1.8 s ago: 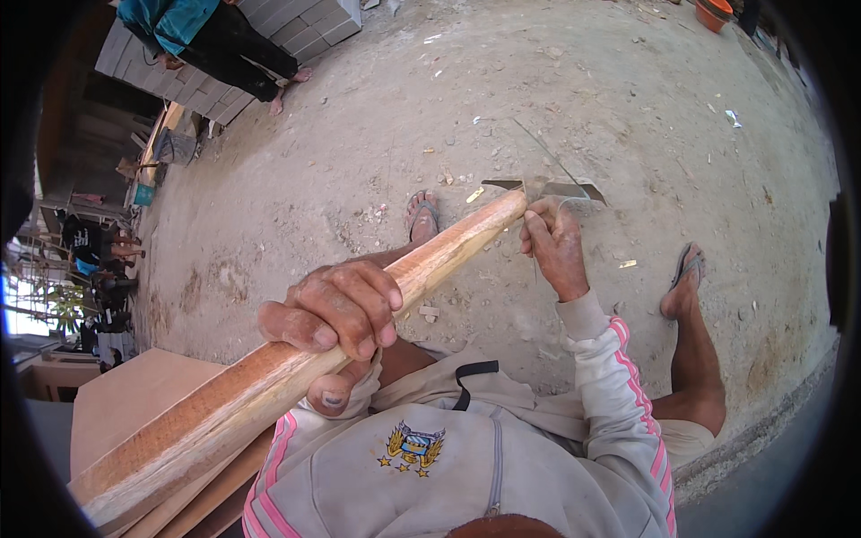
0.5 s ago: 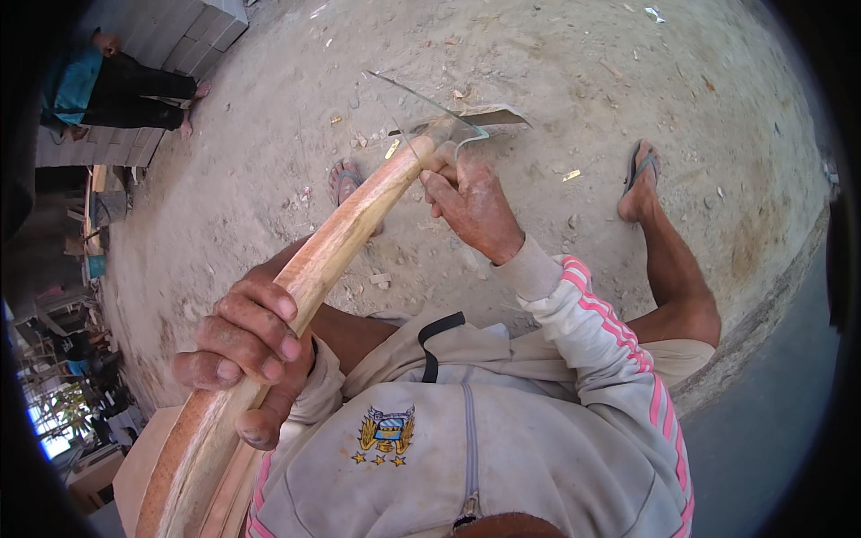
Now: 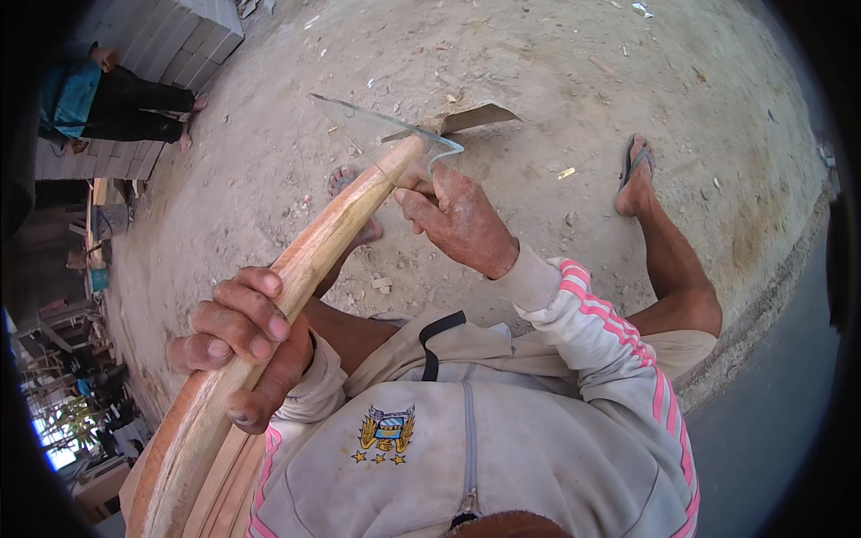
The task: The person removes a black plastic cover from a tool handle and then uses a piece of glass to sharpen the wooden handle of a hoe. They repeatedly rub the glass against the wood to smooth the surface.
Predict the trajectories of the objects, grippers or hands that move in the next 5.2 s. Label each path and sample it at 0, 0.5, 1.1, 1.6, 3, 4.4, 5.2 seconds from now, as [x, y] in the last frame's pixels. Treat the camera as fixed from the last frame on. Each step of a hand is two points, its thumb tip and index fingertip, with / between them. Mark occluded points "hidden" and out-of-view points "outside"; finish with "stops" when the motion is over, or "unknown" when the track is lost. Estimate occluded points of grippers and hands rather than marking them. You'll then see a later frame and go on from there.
wooden-handled hoe with metal blade: [336, 226] [360, 223] [334, 229] [362, 217] [308, 219] [278, 229] [245, 239]
clear glass shard: [397, 141] [433, 120] [423, 123] [408, 135] [397, 108] [346, 148] [353, 124]
left hand: [243, 432]/[219, 356] [275, 412]/[243, 351] [253, 430]/[228, 360] [251, 438]/[229, 369] [204, 399]/[186, 337] [188, 370]/[183, 322] [173, 334]/[166, 305]
right hand: [410, 186]/[416, 186] [429, 176]/[437, 177] [420, 181]/[425, 178] [424, 178]/[436, 178] [403, 149]/[408, 153] [362, 184]/[371, 190] [346, 171]/[351, 177]

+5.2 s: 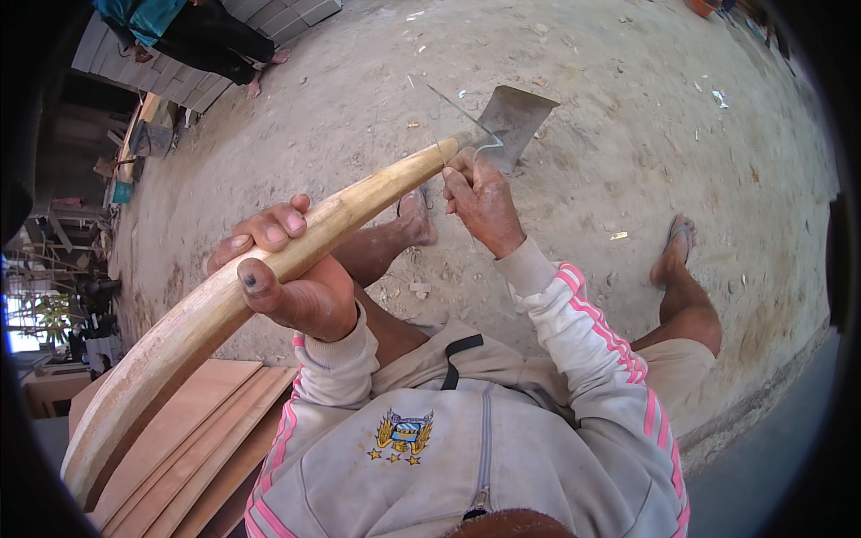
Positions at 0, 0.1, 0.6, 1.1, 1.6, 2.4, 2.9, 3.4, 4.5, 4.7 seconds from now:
wooden-handled hoe with metal blade: [361, 202] [353, 204] [235, 280] [252, 166] [362, 67] [379, 93] [324, 142] [362, 196] [370, 228] [378, 222]
clear glass shard: [460, 130] [414, 152] [418, 143] [448, 130] hidden hidden [551, 119] [477, 142] [457, 168] [474, 165]
left hand: [245, 273]/[239, 240] [245, 277]/[238, 245] [252, 257]/[236, 241] [299, 149]/[293, 148] [416, 101]/[399, 103] [446, 135]/[428, 136] [369, 151]/[366, 126] [162, 331]/[209, 209] [145, 395]/[143, 320] [156, 389]/[149, 325]
right hand: [442, 172]/[443, 178] [419, 194]/[424, 197] [410, 189]/[413, 194] [454, 137]/[456, 142] [541, 110]/[540, 113] [564, 115]/[561, 117] [540, 132]/[535, 135] [485, 183]/[487, 187] [470, 207]/[477, 205] [478, 203]/[485, 203]

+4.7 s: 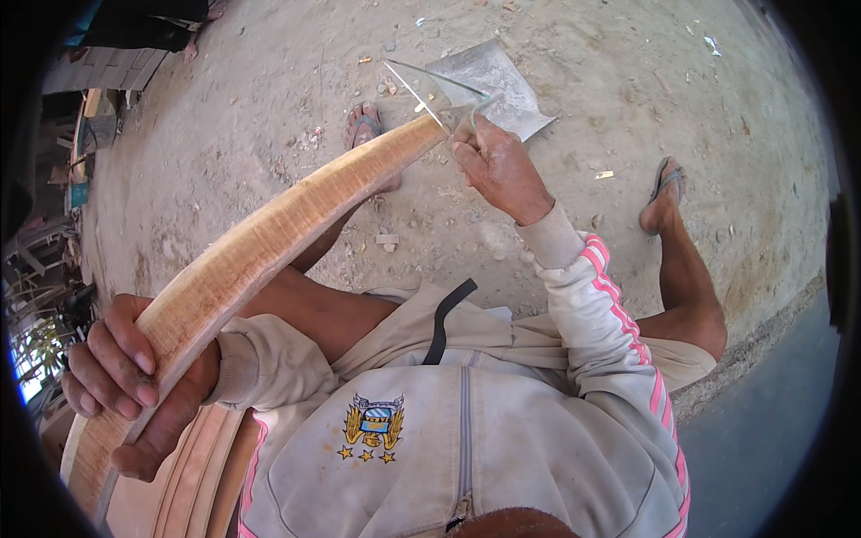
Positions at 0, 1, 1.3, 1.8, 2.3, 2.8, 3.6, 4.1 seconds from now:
wooden-handled hoe with metal blade: [327, 192] [346, 212] [357, 211] [390, 224] [415, 239] [403, 251] [392, 251] [391, 258]
clear glass shard: [447, 100] [466, 86] [468, 79] [498, 72] [519, 74] [485, 101] [447, 121] [429, 139]
left hand: [131, 477]/[95, 409] [198, 521]/[140, 467] [217, 534]/[158, 492] outside/[222, 532] outside outside outside outside/[244, 537]
right hand: [453, 146]/[461, 144] [460, 129]/[466, 141] [458, 132]/[462, 146] [492, 117]/[491, 132] [516, 115]/[513, 129] [495, 150]/[496, 165] [462, 176]/[471, 186] [448, 199]/[463, 200]

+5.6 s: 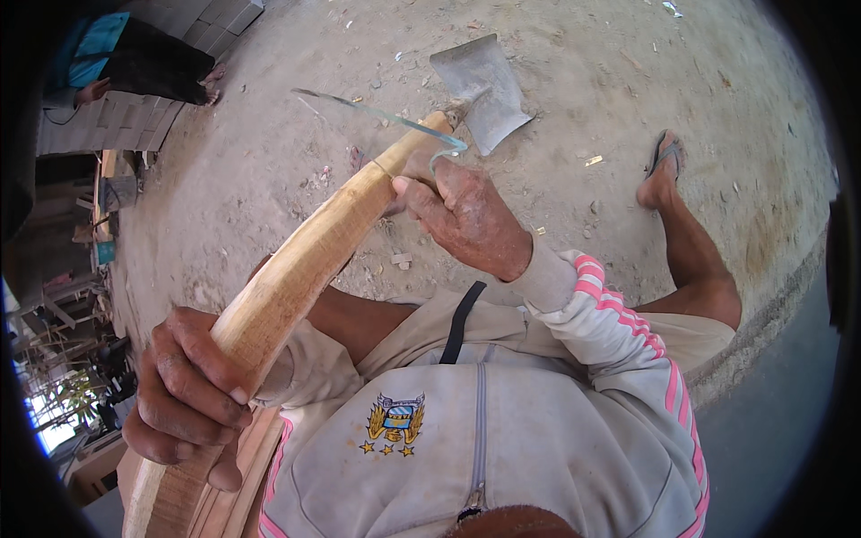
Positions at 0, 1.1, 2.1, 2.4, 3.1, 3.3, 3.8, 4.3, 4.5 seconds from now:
wooden-handled hoe with metal blade: [343, 219] [382, 219] [242, 367] [215, 412] [170, 52] outside [225, 17] outside outside
clear glass shard: [390, 137] [442, 118] [439, 89] [400, 101] [591, 10] [600, 16] hidden hidden hidden
left hand: [251, 493]/[190, 450] [322, 523]/[284, 492] [279, 505]/[217, 484] [246, 482]/[171, 443] unknown
right hand: [413, 177]/[433, 185] [461, 155]/[479, 169] [452, 141]/[458, 155] [413, 175]/[422, 193] [593, 28]/[571, 46] [625, 31]/[603, 41] [631, 34]/[618, 45] [650, 39]/[627, 30] [646, 37]/[621, 25]

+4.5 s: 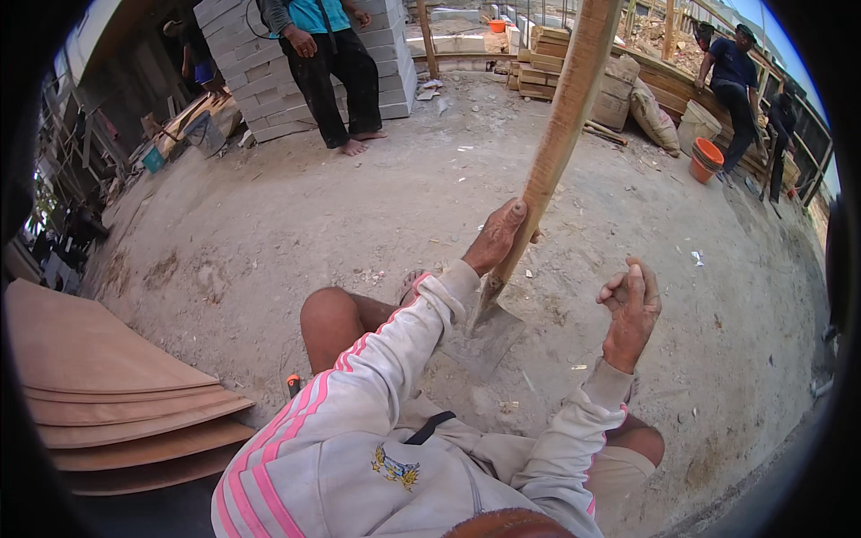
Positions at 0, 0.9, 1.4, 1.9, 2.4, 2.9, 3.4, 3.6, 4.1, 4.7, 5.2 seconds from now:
wooden-handled hoe with metal blade: [542, 182] [632, 271] [629, 316] [649, 249] [492, 197] [417, 225] [446, 236] [436, 248] [437, 258] [442, 266] [444, 269]
clear glass shard: hidden [783, 255] [771, 317] [755, 363] [702, 255] [544, 251] [473, 262] [436, 263] [470, 277] [457, 280] [479, 294]
left hand: [523, 201]/[538, 218] [565, 292]/[568, 284] [571, 313]/[596, 342] [612, 220]/[622, 237] [431, 146]/[431, 149] [380, 159]/[368, 157] [404, 172]/[398, 151] [392, 187]/[375, 161] [385, 203]/[372, 176] [381, 222]/[372, 189] [381, 224]/[376, 190]
right hand: [640, 269]/[631, 261] [726, 215]/[746, 221] [758, 289]/[763, 265] [806, 353]/[805, 345] [702, 268]/[674, 262] [532, 268]/[519, 278] [481, 294]/[481, 305] [453, 304]/[463, 303] [465, 312]/[474, 322] [462, 315]/[472, 322] [473, 323]/[481, 332]

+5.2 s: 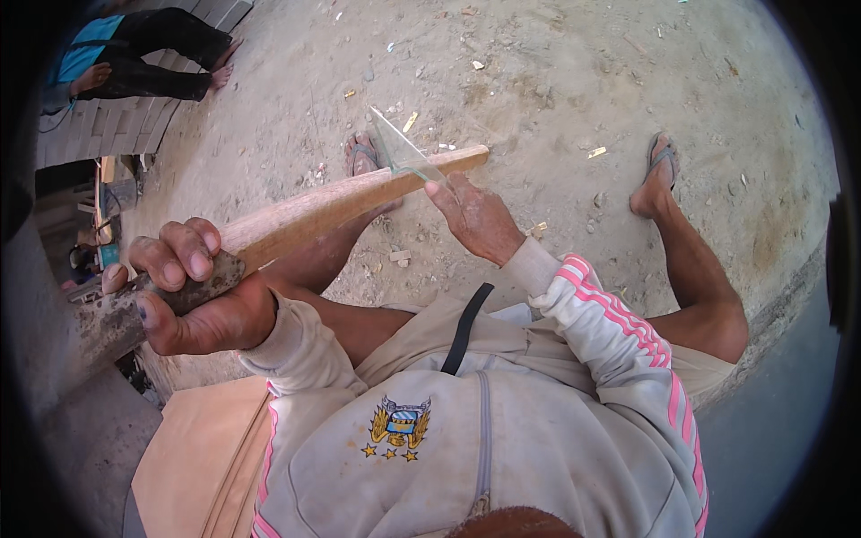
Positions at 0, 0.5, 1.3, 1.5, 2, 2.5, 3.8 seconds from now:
clear glass shard: [404, 152] [384, 147] [387, 145] [320, 209] [309, 210] [351, 173] [414, 145]
left hand: [142, 314]/[113, 273] [136, 294]/[124, 272] [136, 299]/[120, 277] [140, 290]/[128, 278] [139, 286]/[130, 270] [133, 279]/[122, 257] [130, 271]/[126, 254]
right hand: [417, 200]/[440, 194] [404, 201]/[427, 203] [406, 203]/[432, 200] [386, 215]/[412, 205] [387, 215]/[411, 203] [384, 219]/[411, 206] [428, 188]/[445, 189]

